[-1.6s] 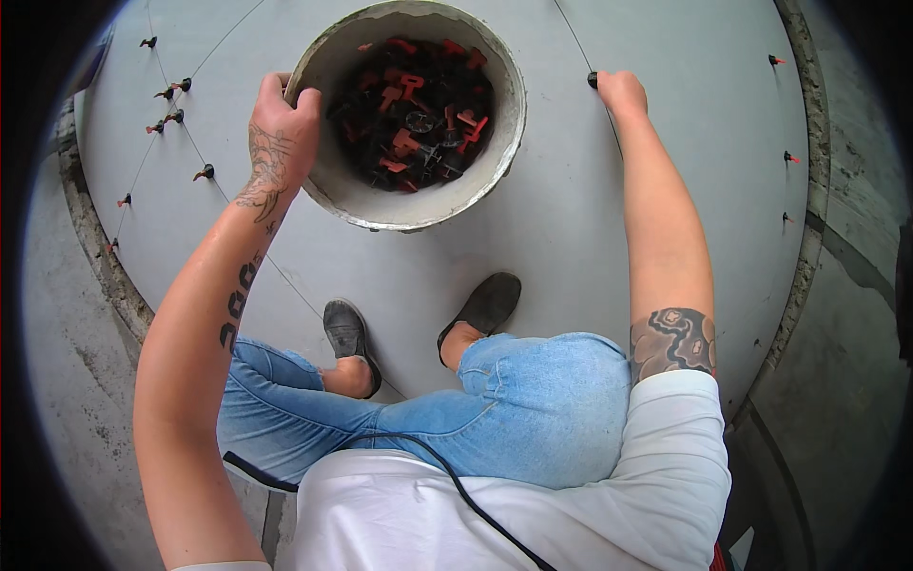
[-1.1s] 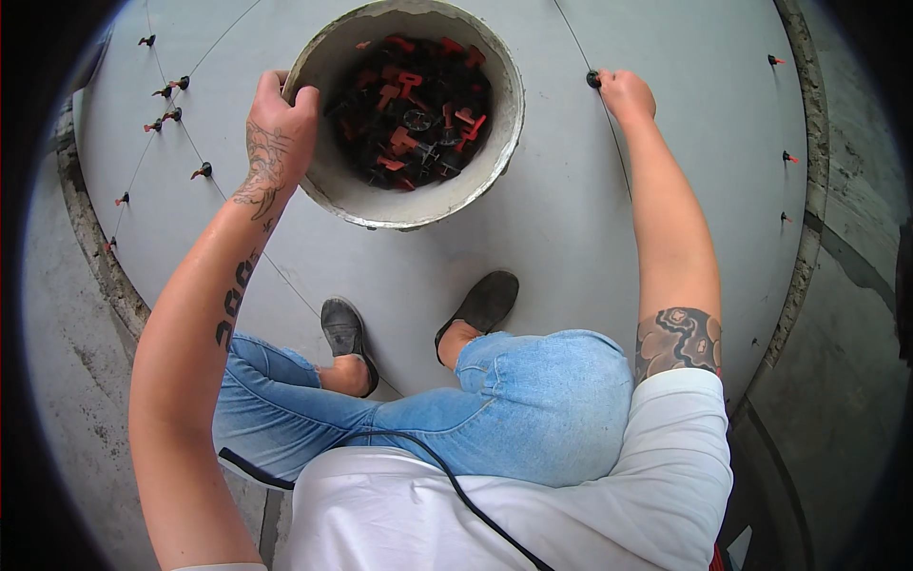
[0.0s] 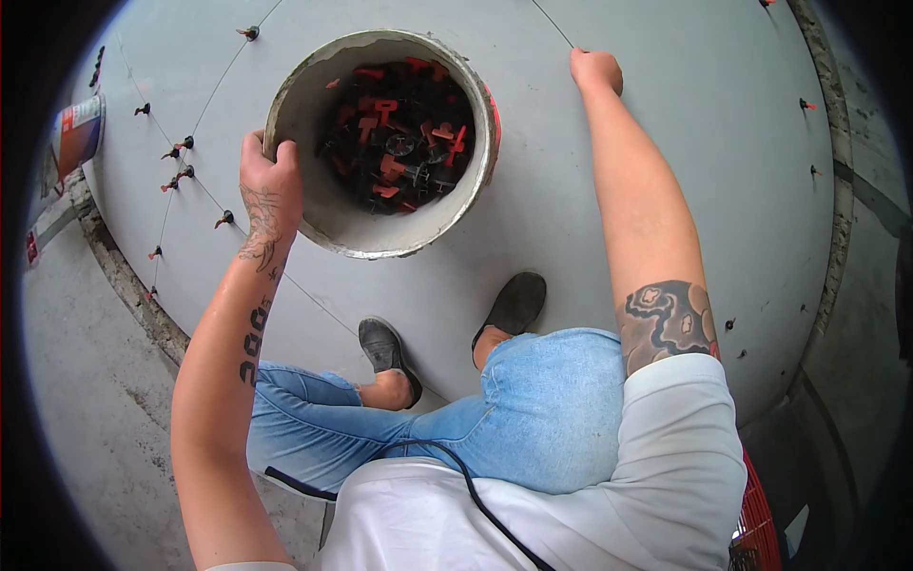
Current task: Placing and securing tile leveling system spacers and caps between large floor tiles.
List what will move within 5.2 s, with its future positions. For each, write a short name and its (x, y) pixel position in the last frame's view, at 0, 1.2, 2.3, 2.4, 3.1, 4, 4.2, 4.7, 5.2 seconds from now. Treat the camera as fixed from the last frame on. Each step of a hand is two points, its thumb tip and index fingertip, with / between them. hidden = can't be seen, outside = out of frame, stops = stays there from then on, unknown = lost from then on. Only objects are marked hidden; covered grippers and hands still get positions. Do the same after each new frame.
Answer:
right hand: (579, 53)/(584, 71) (586, 58)/(579, 58) (598, 57)/(582, 60) (597, 58)/(581, 60) (602, 67)/(604, 74) (586, 56)/(606, 60) (595, 58)/(601, 62) (591, 56)/(594, 71) (602, 59)/(600, 61)

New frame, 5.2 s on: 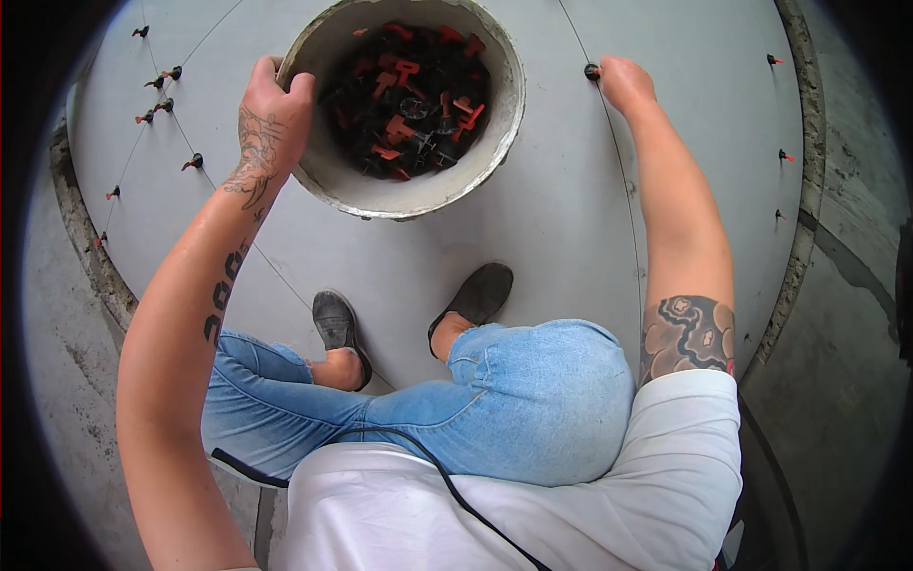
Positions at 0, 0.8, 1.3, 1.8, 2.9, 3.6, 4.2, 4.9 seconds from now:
right hand: (611, 75)/(608, 77) (605, 74)/(610, 81) (601, 73)/(602, 79) (599, 67)/(605, 78) (602, 75)/(597, 71) (597, 72)/(593, 72) (593, 68)/(596, 69) (606, 73)/(602, 84)

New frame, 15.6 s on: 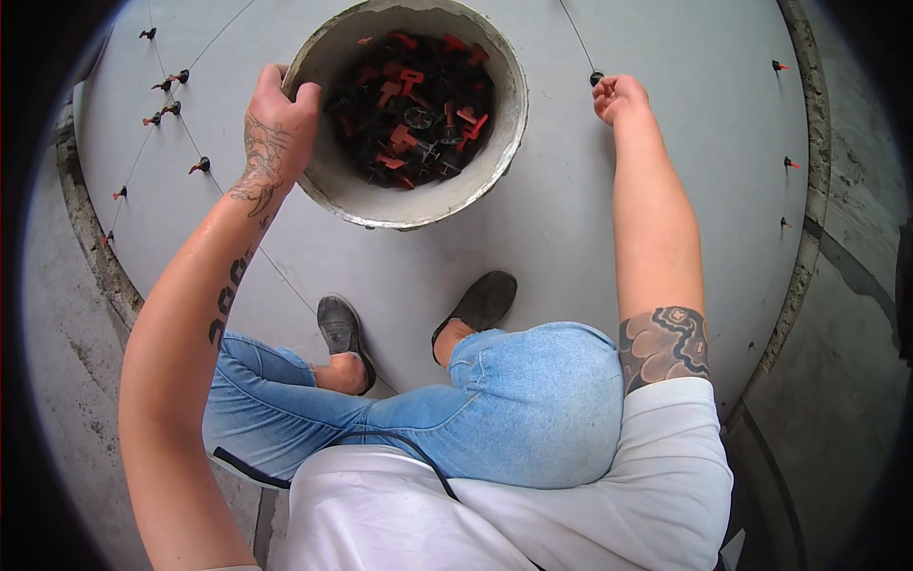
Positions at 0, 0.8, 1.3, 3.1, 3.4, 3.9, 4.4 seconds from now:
left hand: (306, 84)/(295, 80) (305, 83)/(294, 80) (307, 83)/(294, 80) (309, 87)/(296, 82) (303, 87)/(291, 82) (320, 82)/(308, 80) (346, 74)/(335, 73)
right hand: (606, 80)/(599, 79) (603, 74)/(613, 88) (605, 73)/(613, 79) (603, 83)/(597, 93) (597, 74)/(604, 81) (612, 97)/(623, 105) (630, 153)/(626, 115)

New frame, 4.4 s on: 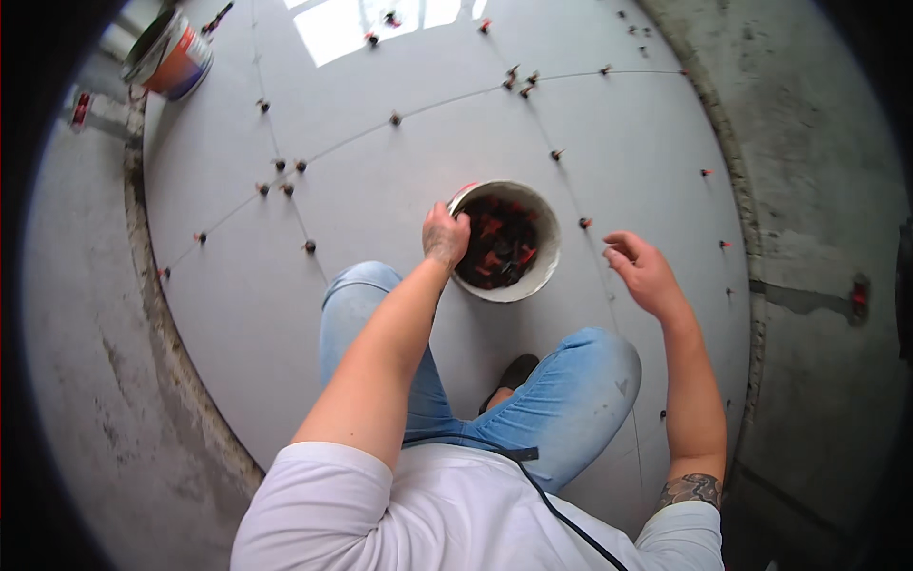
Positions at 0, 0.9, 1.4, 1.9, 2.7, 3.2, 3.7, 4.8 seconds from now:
grey bucket of red and black tile spacers: (501, 240) (471, 213) (453, 177) (455, 183) (471, 164) stops
left hand: (461, 214)/(448, 211) (439, 165)/(433, 166) (415, 154)/(397, 154) (423, 156)/(401, 158) (493, 137)/(474, 147) (518, 149)/(490, 156) (536, 164)/(511, 156) (535, 171)/(522, 167)
right hand: (610, 255)/(607, 243) (537, 296)/(532, 255) (549, 287)/(545, 252) (579, 217)/(565, 166) (568, 207)/(562, 184) (583, 210)/(580, 194) (586, 211)/(585, 195) (599, 207)/(596, 195)

